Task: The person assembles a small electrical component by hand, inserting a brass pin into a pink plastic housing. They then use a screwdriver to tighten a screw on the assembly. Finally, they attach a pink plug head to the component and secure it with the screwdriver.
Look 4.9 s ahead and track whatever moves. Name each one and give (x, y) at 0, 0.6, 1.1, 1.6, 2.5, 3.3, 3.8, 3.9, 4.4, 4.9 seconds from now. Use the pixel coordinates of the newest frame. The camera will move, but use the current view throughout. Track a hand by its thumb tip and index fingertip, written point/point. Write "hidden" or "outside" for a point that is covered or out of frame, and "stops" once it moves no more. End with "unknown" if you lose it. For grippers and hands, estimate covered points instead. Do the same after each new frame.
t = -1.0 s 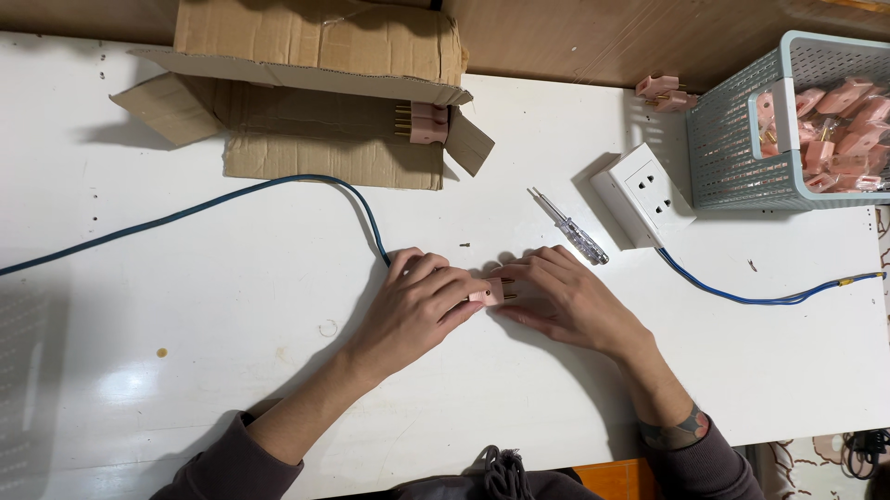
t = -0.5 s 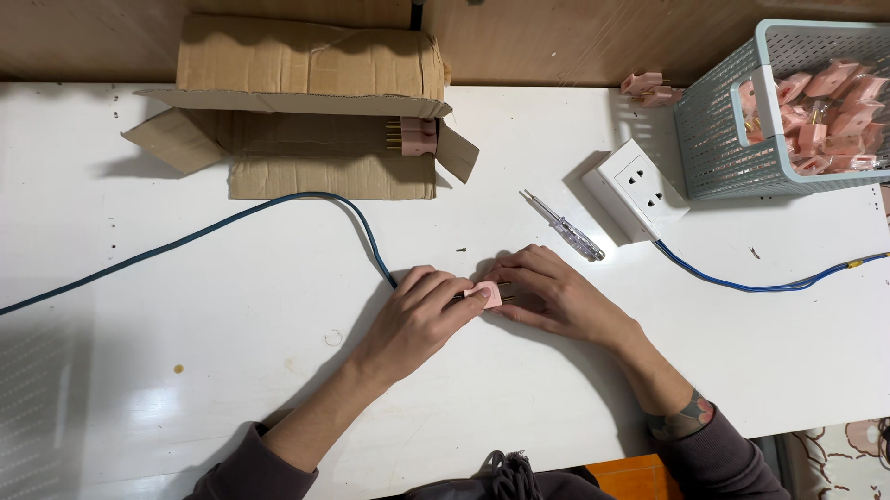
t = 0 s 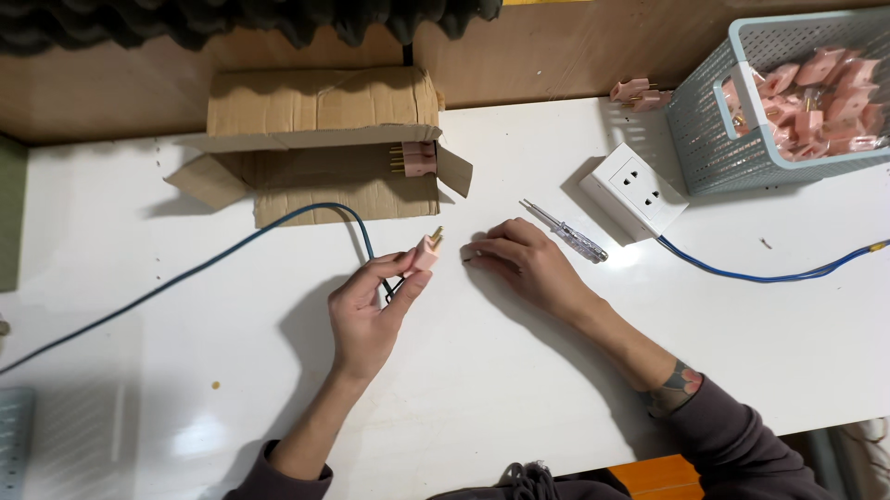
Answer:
pink two-pin plug: (426, 256) (428, 254) (449, 265) (453, 268) (434, 265) (442, 260) stops
clear-handled screwdriver: (566, 232) (566, 232) (566, 232) (566, 232) (561, 240) (504, 294) stops
dark blue cable: (243, 243) (236, 251) (250, 246) (250, 245) (250, 251) (220, 263) (219, 261) (218, 262) (225, 258) (242, 251)
left hand: (424, 278)/(411, 261) (415, 264)/(424, 254) (439, 276)/(444, 265) (447, 284)/(448, 270) (420, 272)/(433, 271) (428, 271)/(433, 258) (434, 269)/(439, 257) (435, 270)/(438, 257) (436, 274)/(438, 261) (436, 281)/(431, 266)
right hand: (477, 260)/(477, 249) (478, 259)/(482, 252) (466, 275)/(471, 270) (469, 272)/(475, 267) (578, 256)/(568, 231) (517, 307)/(505, 283) (517, 304)/(506, 294) (521, 300)/(505, 292) (523, 298)/(507, 291) (516, 302)/(514, 296)

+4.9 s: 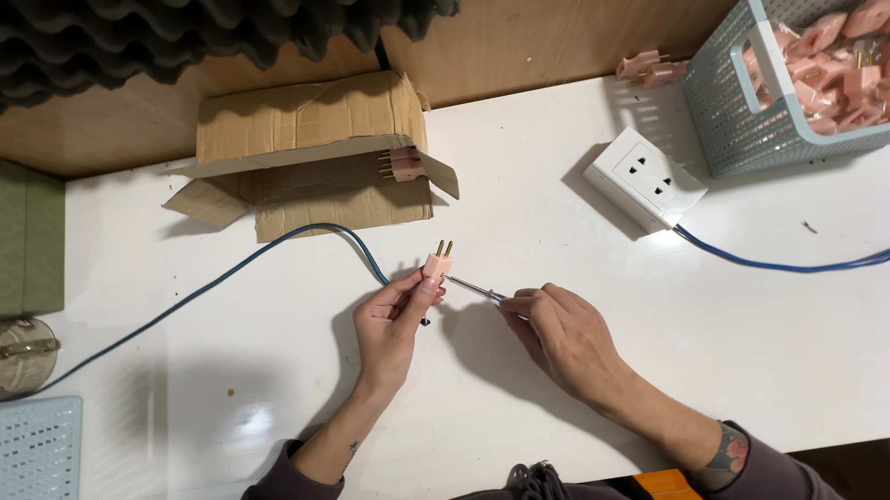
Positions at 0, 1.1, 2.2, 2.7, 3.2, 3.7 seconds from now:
dark blue cable: (234, 269) (269, 260) (249, 259) (198, 288) (224, 279) (229, 276)
left hand: (429, 288)/(426, 272) (420, 290)/(415, 277) (432, 302)/(424, 286) (440, 299)/(430, 288) (443, 301)/(434, 298) (443, 302)/(435, 298)

